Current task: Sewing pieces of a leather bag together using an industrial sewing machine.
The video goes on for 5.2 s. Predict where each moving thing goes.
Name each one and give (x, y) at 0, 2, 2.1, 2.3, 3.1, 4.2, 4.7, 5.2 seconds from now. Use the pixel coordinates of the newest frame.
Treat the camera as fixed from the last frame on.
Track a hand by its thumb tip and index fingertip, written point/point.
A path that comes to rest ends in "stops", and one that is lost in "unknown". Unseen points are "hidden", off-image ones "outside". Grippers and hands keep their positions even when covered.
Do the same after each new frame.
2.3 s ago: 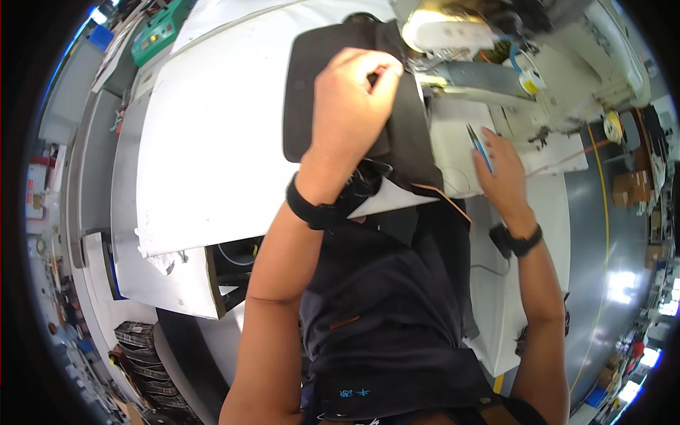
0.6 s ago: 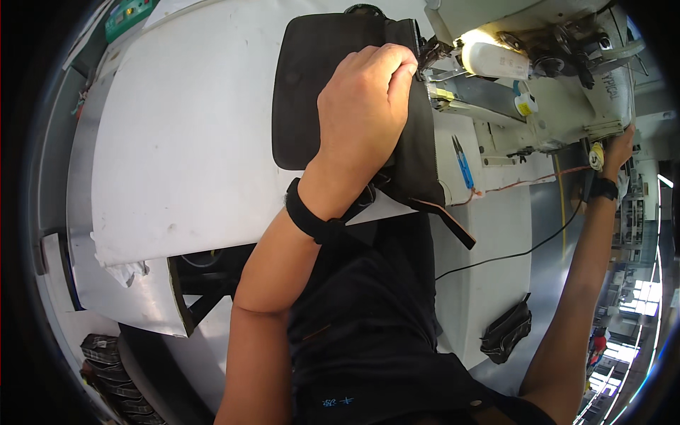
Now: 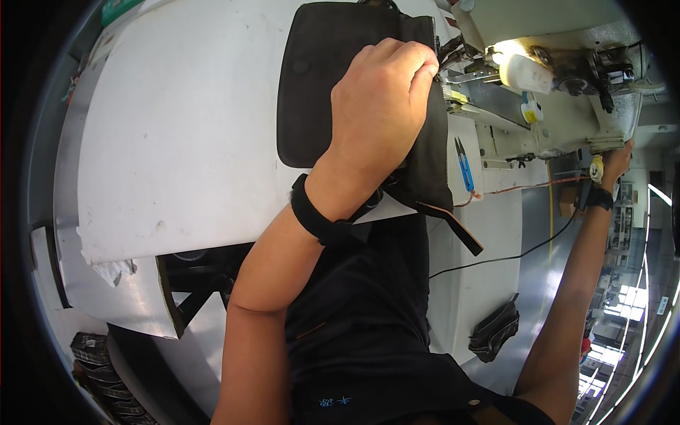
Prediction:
dark leather bag with zipper: (363, 101) (369, 105) (369, 105) (370, 105) (369, 105) (388, 114) (397, 118) (395, 111)
left hand: (428, 67)/(426, 64) (431, 70)/(429, 64) (431, 70)/(429, 65) (431, 68)/(427, 65) (431, 68)/(426, 66) (422, 67)/(416, 59) (417, 64)/(409, 54) (406, 77)/(402, 72)

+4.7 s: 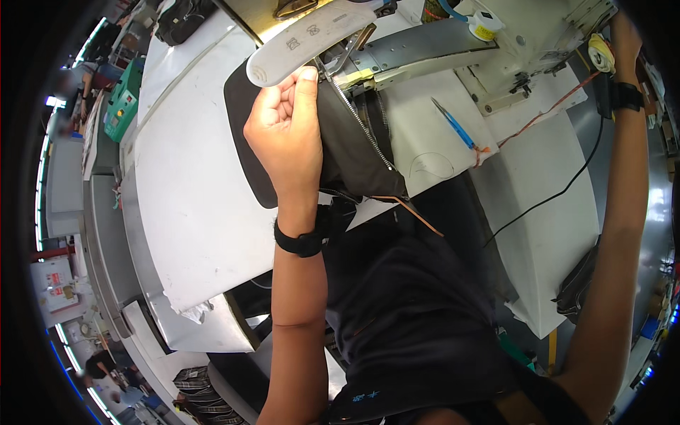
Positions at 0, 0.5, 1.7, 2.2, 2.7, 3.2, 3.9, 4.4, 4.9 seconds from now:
dark leather bag with zipper: (317, 133) (305, 132) (305, 132) (296, 127) (298, 127) (300, 126) (303, 126) (306, 125) (310, 122)
left hand: (309, 74)/(306, 67) (302, 95)/(301, 90) (340, 146)/(337, 135) (315, 77)/(311, 72) (322, 77)/(320, 74) stops

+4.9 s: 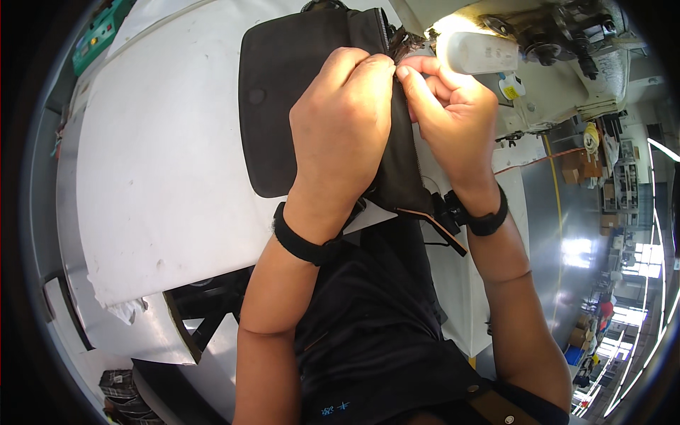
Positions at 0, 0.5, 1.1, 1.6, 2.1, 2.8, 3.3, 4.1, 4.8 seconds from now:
dark leather bag with zipper: (331, 112) (335, 110) (333, 112) (333, 112) (333, 112) (317, 127) (321, 130) (335, 131) (344, 140)
left hand: (385, 73)/(385, 66) (383, 69)/(379, 63) (282, 167)/(278, 149) (285, 118)/(280, 83) (334, 53)/(315, 58) (307, 20)/(295, 14) (353, 39)/(342, 27) (376, 50)/(366, 35) (327, 40)/(314, 19)
right hand: (403, 73)/(400, 65) (397, 75)/(401, 76) (451, 131)/(439, 134) (427, 224)/(423, 226) (459, 183)/(449, 176) (415, 69)/(402, 85) (417, 68)/(399, 77) (389, 110)/(378, 125) (396, 131)/(384, 144)

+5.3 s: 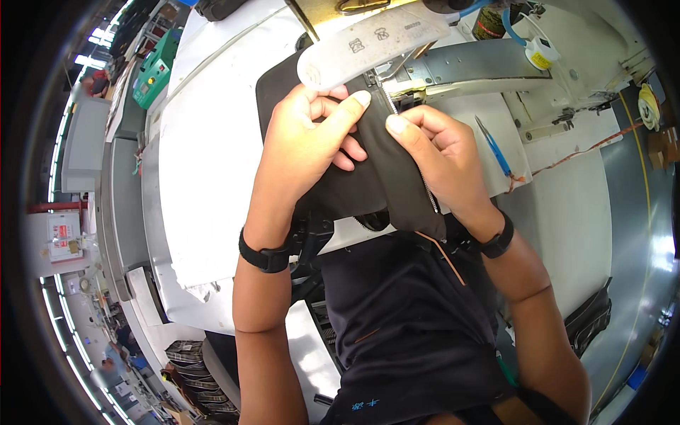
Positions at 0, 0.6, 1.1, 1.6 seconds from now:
left hand: (362, 93)/(348, 95) (369, 93)/(355, 100) (370, 101)/(344, 73) (377, 90)/(350, 54)
right hand: (391, 125)/(385, 137) (391, 109)/(379, 119) (442, 107)/(438, 126) (535, 152)/(524, 140)

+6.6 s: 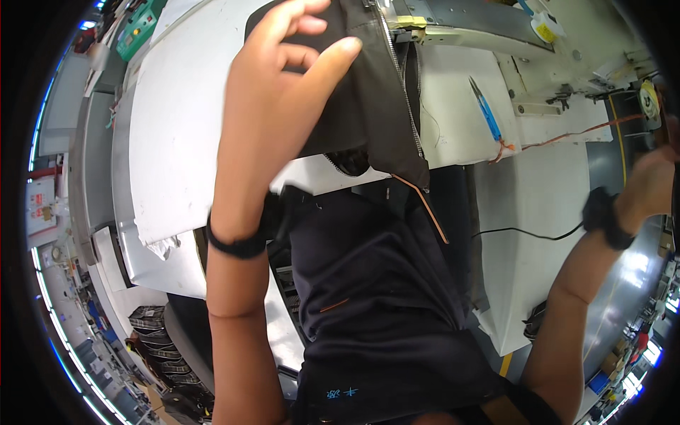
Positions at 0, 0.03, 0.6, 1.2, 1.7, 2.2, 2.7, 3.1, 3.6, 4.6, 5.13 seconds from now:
left hand: (348, 42)/(321, 6) (356, 59)/(336, 28) unknown

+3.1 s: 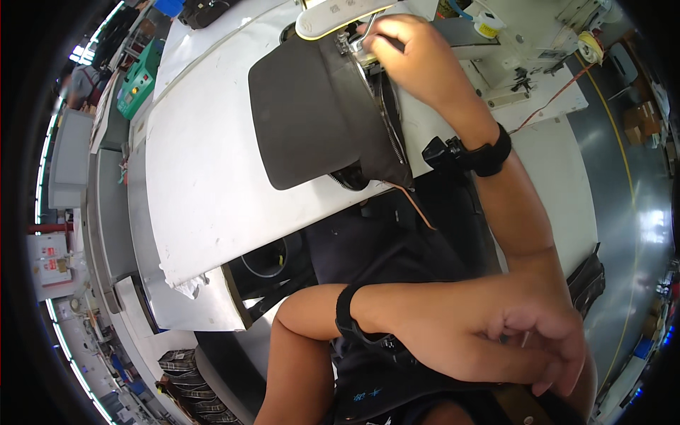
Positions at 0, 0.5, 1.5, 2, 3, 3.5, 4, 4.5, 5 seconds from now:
dark leather bag with zipper: (324, 112) (324, 112) (324, 112) (324, 112) (324, 112) (330, 115) (336, 120) (328, 119) (330, 115)
left hand: (547, 378)/(556, 389) (535, 368)/(546, 362) (524, 337)/(535, 332) (517, 328)/(529, 323) (368, 144)/(361, 131) (338, 63)/(320, 64) (337, 63)/(324, 66) (340, 95)/(350, 72) (339, 94)/(351, 73)
right hand: (369, 41)/(368, 38) (360, 42)/(363, 41) (364, 38)/(360, 35) (402, 44)/(393, 23) (361, 37)/(372, 48) (367, 88)/(360, 99) (355, 101)/(363, 131) (358, 107)/(350, 123) (361, 106)/(352, 120)

